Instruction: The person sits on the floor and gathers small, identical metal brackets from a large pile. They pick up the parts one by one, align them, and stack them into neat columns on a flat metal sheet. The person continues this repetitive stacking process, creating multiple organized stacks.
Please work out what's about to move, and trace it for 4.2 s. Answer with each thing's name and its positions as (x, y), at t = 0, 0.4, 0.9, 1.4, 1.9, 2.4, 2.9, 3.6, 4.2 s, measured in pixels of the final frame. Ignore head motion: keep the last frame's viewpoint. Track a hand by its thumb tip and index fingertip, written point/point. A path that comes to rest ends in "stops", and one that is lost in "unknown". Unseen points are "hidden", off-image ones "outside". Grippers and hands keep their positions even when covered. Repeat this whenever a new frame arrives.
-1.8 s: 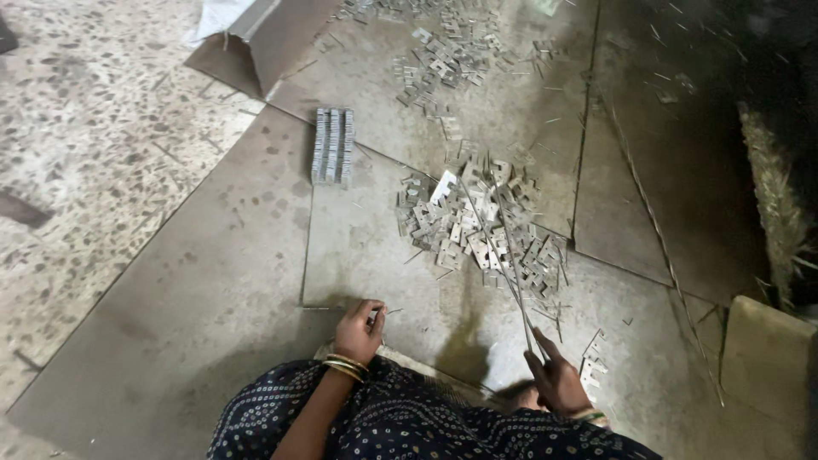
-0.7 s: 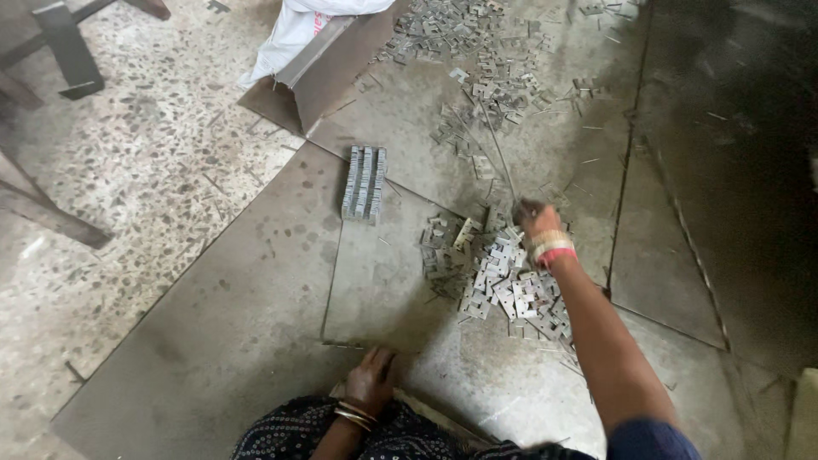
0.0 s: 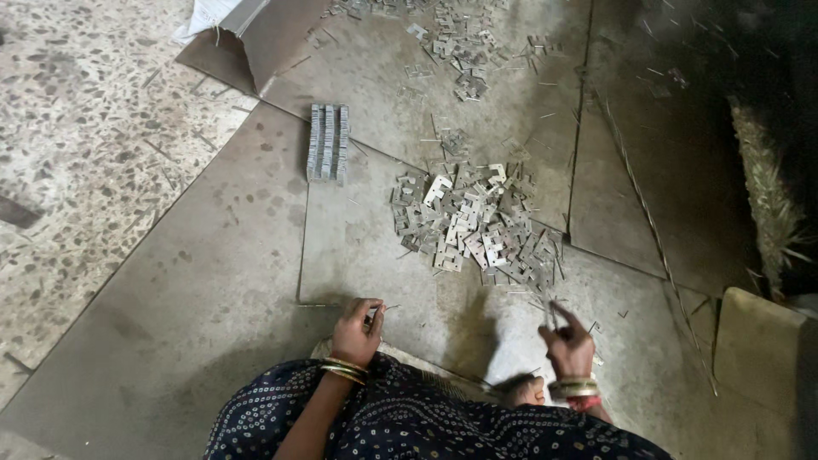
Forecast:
long bent metal wire: (534, 262) (531, 278) (610, 276) (646, 295) stops
small stack of E-shaped metal plates: hidden hidden hidden hidden hidden hidden (440, 307) (414, 324) (415, 321)
left hand: (382, 309)/(379, 302) (388, 311)/(385, 304) (381, 320)/(378, 315) (375, 326)/(371, 319) (379, 328)/(376, 321) (409, 322)/(406, 316) (422, 281)/(442, 292) (415, 293)/(421, 293) (413, 289)/(420, 299)
right hand: (543, 328)/(558, 304) (527, 347)/(541, 317) (600, 347)/(615, 323) (581, 361)/(601, 367) (537, 255)/(545, 249) (515, 283)/(532, 291) (492, 287)/(496, 283) (490, 288)/(494, 268) (473, 299)/(466, 290)

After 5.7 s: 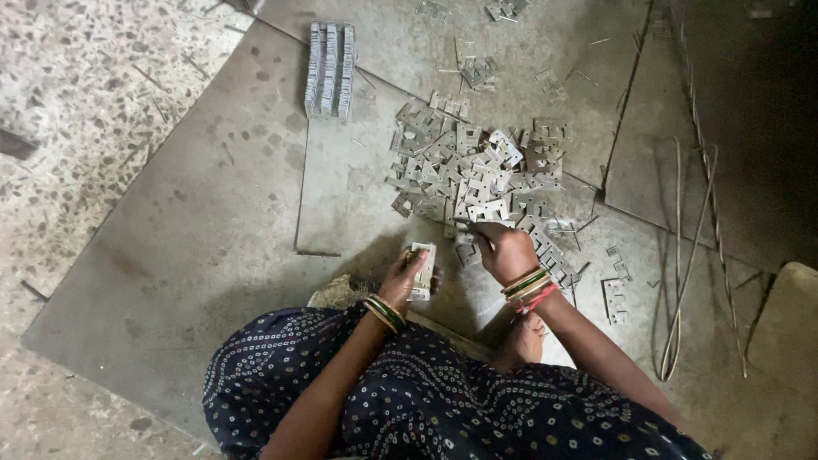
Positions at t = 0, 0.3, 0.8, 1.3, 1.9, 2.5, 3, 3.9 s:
left hand: (425, 254)/(431, 251) (391, 240)/(427, 244) (395, 244)/(424, 245) (408, 246)/(427, 248) (396, 241)/(428, 247) (395, 240)/(425, 241) (391, 243)/(425, 249) (404, 240)/(437, 240)
right hand: (478, 242)/(471, 228) (489, 263)/(483, 240) (472, 257)/(470, 241) (503, 245)/(493, 235) (488, 271)/(480, 256) (465, 251)/(476, 248) (455, 268)/(479, 266) (567, 271)/(575, 261)

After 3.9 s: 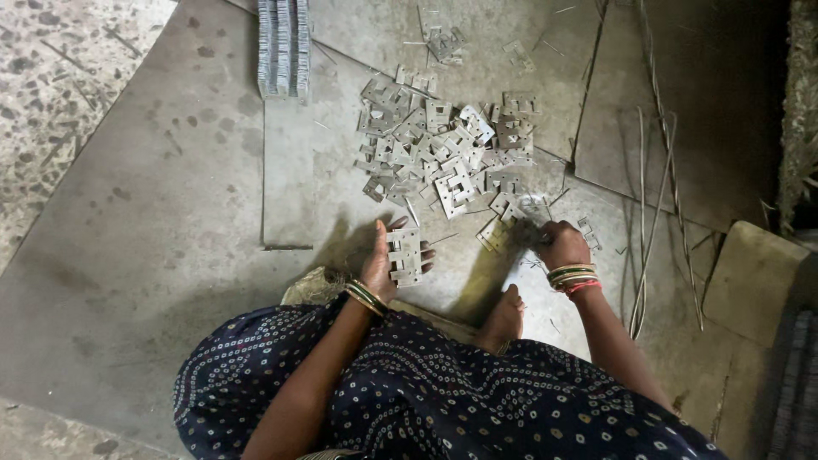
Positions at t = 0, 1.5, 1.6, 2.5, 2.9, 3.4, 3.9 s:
E-shaped metal plate: hidden hidden hidden hidden hidden (515, 205) (452, 253)
left hand: (376, 223)/(409, 221) (385, 225)/(414, 227) (385, 226)/(411, 228) (377, 226)/(417, 241) (368, 227)/(405, 231) (375, 224)/(413, 239) (369, 216)/(401, 222)
right hand: (537, 242)/(544, 232) (513, 239)/(511, 231) (504, 237)/(501, 226) (495, 215)/(486, 209) (509, 192)/(505, 178) (502, 209)/(519, 200) (462, 252)/(461, 245)

